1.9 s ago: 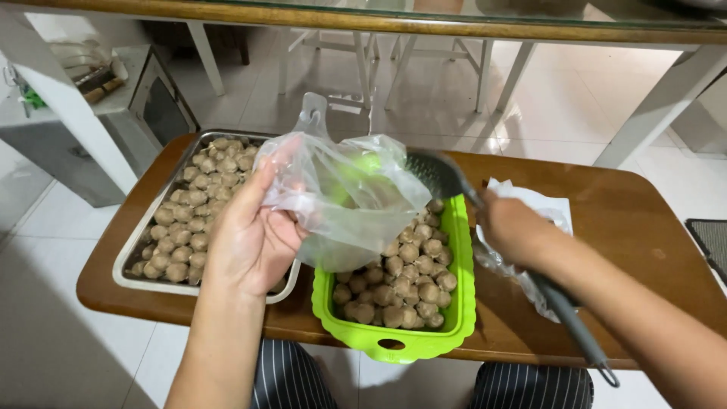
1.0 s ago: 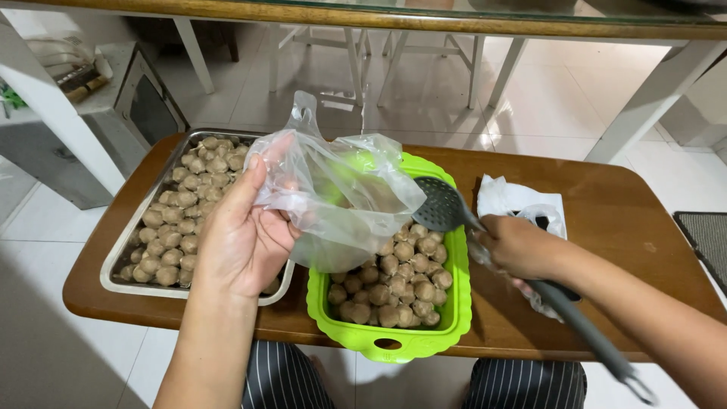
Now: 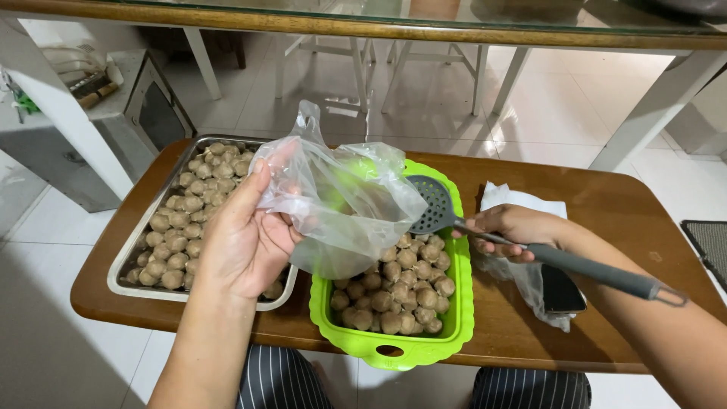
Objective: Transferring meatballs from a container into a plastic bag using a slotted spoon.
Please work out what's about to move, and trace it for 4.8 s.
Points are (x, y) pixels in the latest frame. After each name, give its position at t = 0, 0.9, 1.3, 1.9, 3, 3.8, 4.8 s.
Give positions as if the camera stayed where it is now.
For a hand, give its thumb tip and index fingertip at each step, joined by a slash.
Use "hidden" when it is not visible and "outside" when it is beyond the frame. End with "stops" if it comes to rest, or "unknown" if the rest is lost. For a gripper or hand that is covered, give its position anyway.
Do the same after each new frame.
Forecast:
clear plastic bag: (341, 201) (345, 202) (324, 203) (315, 203) (314, 203) (319, 203) (355, 207)
gray slotted spoon: (523, 247) (520, 199) (484, 238) (485, 262) (506, 249) (513, 252) (539, 180)
scoop of meatballs: hidden hidden hidden hidden (402, 201) (402, 202) (409, 112)
left hand: (265, 167)/(294, 146) (273, 160)/(303, 142) (229, 176)/(263, 159) (217, 190)/(244, 164) (214, 190)/(248, 179) (219, 190)/(254, 167) (305, 181)/(319, 153)
right hand: (470, 224)/(453, 239) (456, 152)/(452, 173) (467, 217)/(454, 206) (460, 238)/(453, 228) (455, 223)/(448, 235) (452, 227)/(448, 241) (513, 159)/(472, 179)

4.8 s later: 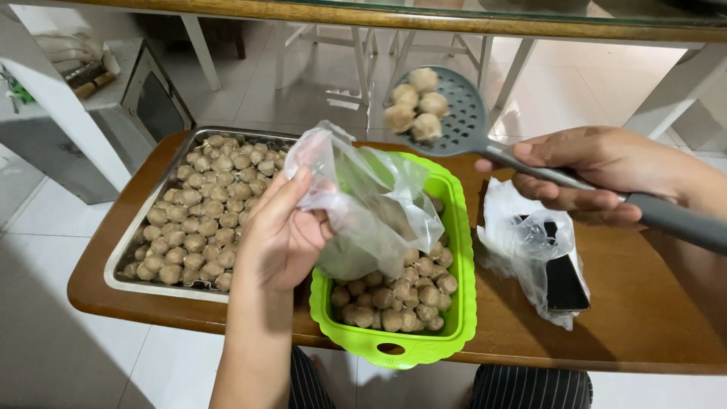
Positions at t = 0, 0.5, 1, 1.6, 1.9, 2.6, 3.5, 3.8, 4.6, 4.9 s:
clear plastic bag: (361, 202) (350, 207) (340, 203) (339, 201) (342, 201) (339, 202) (340, 203) (342, 204) (337, 204) (329, 205)
gray slotted spoon: (551, 176) (491, 238) (507, 251) (494, 253) (504, 245) (516, 254) (547, 223) (519, 200) (510, 214) (493, 239)
scoop of meatballs: hidden hidden hidden hidden hidden (417, 209) (426, 150) (374, 125) hidden hidden
left hand: (310, 175)/(324, 146) (291, 168)/(309, 150) (268, 179)/(283, 149) (266, 181)/(279, 160) (267, 179)/(283, 155) (260, 178)/(272, 166) (271, 183)/(283, 161) (276, 181)/(291, 160) (268, 183)/(278, 159) (240, 176)/(264, 166)
right hand: (524, 155)/(481, 175) (438, 202)/(434, 212) (486, 219)/(485, 213) (470, 225)/(468, 218) (463, 220)/(471, 233) (464, 229)/(459, 239) (499, 195)/(469, 199) (468, 176)/(434, 188) (467, 174)/(465, 187) (460, 214)/(466, 203)

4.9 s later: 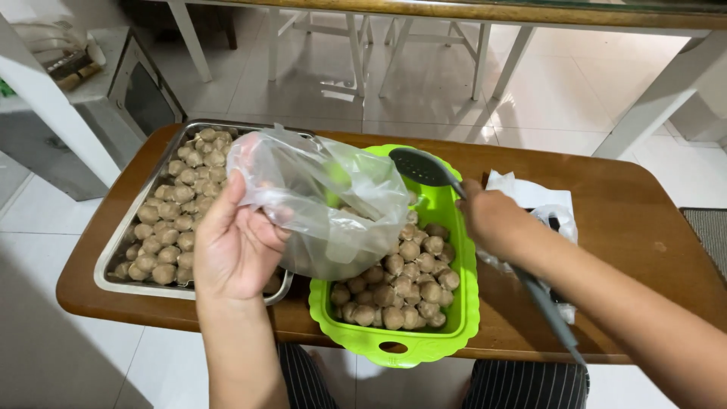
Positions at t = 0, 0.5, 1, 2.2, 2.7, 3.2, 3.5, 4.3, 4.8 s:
gray slotted spoon: (494, 233) (478, 247) (498, 240) (536, 235) (524, 182) (481, 222) (505, 221) (483, 234) (505, 229)
scoop of meatballs: hidden hidden hidden (421, 180) (373, 109) hidden hidden hidden hidden
left hand: (232, 171)/(257, 160) (216, 165)/(247, 168) (219, 167)/(251, 171) (227, 174)/(260, 176) (253, 182)/(270, 153) (249, 179)/(260, 141) (244, 176)/(258, 161) stops
right hand: (460, 208)/(466, 197) (447, 217)/(447, 209) (458, 217)/(459, 217) (483, 202)/(485, 217) (482, 157)/(442, 169) (422, 179)/(407, 161) (471, 184)/(469, 173) (443, 212)/(443, 218) (452, 202)/(448, 217)

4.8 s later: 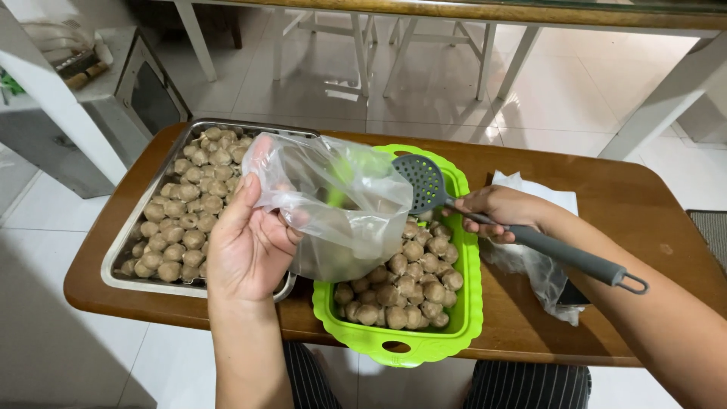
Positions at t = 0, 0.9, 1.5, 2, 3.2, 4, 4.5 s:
gray slotted spoon: (511, 231) (496, 211) (501, 248) (508, 244) (517, 250) (535, 245) (531, 194)
scoop of meatballs: hidden hidden hidden hidden hidden (417, 192) (386, 119)
left hand: (252, 173)/(263, 161) (260, 183)/(270, 144) (253, 184)/(268, 155) (251, 182)/(265, 154) (252, 183)/(263, 157) (252, 181)/(265, 148) (259, 187)/(266, 144)
right hand: (458, 204)/(454, 219) (434, 168)/(420, 184) (473, 216)/(479, 203) (470, 215)/(475, 227) (465, 222)/(460, 240) (479, 213)/(474, 224) (476, 157)/(469, 184)

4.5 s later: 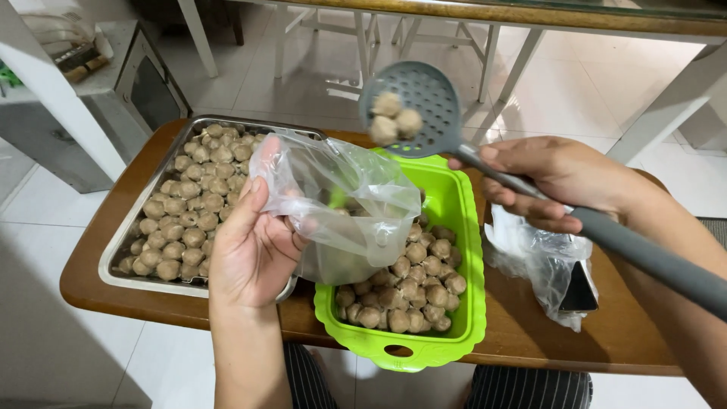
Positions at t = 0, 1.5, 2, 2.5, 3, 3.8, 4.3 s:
gray slotted spoon: (540, 199) (514, 251) (523, 244) (538, 253) (554, 242) (509, 207) (503, 249)
right hand: (485, 160)/(477, 187) (462, 220)/(462, 243) (466, 216)/(470, 229) (476, 225)/(478, 239) (496, 208)/(491, 224) (450, 158)/(437, 177) (468, 217)/(472, 231)

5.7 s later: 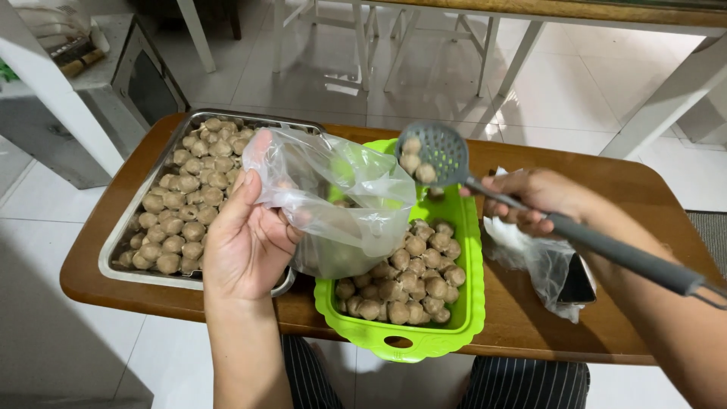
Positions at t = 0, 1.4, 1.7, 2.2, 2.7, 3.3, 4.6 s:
gray slotted spoon: (545, 220) (504, 251) (502, 259) (505, 244) (518, 242) (514, 234) (512, 191)
left hand: (257, 177)/(266, 136) (286, 195)/(292, 141) (274, 187)/(274, 142) (276, 182)/(275, 140) (268, 185)/(269, 141) stops
right hand: (486, 186)/(462, 196) (482, 219)/(481, 208) (476, 218)/(473, 205) (460, 215)/(460, 233) (468, 214)/(462, 216) (458, 209)/(455, 227) (459, 140)/(469, 166)

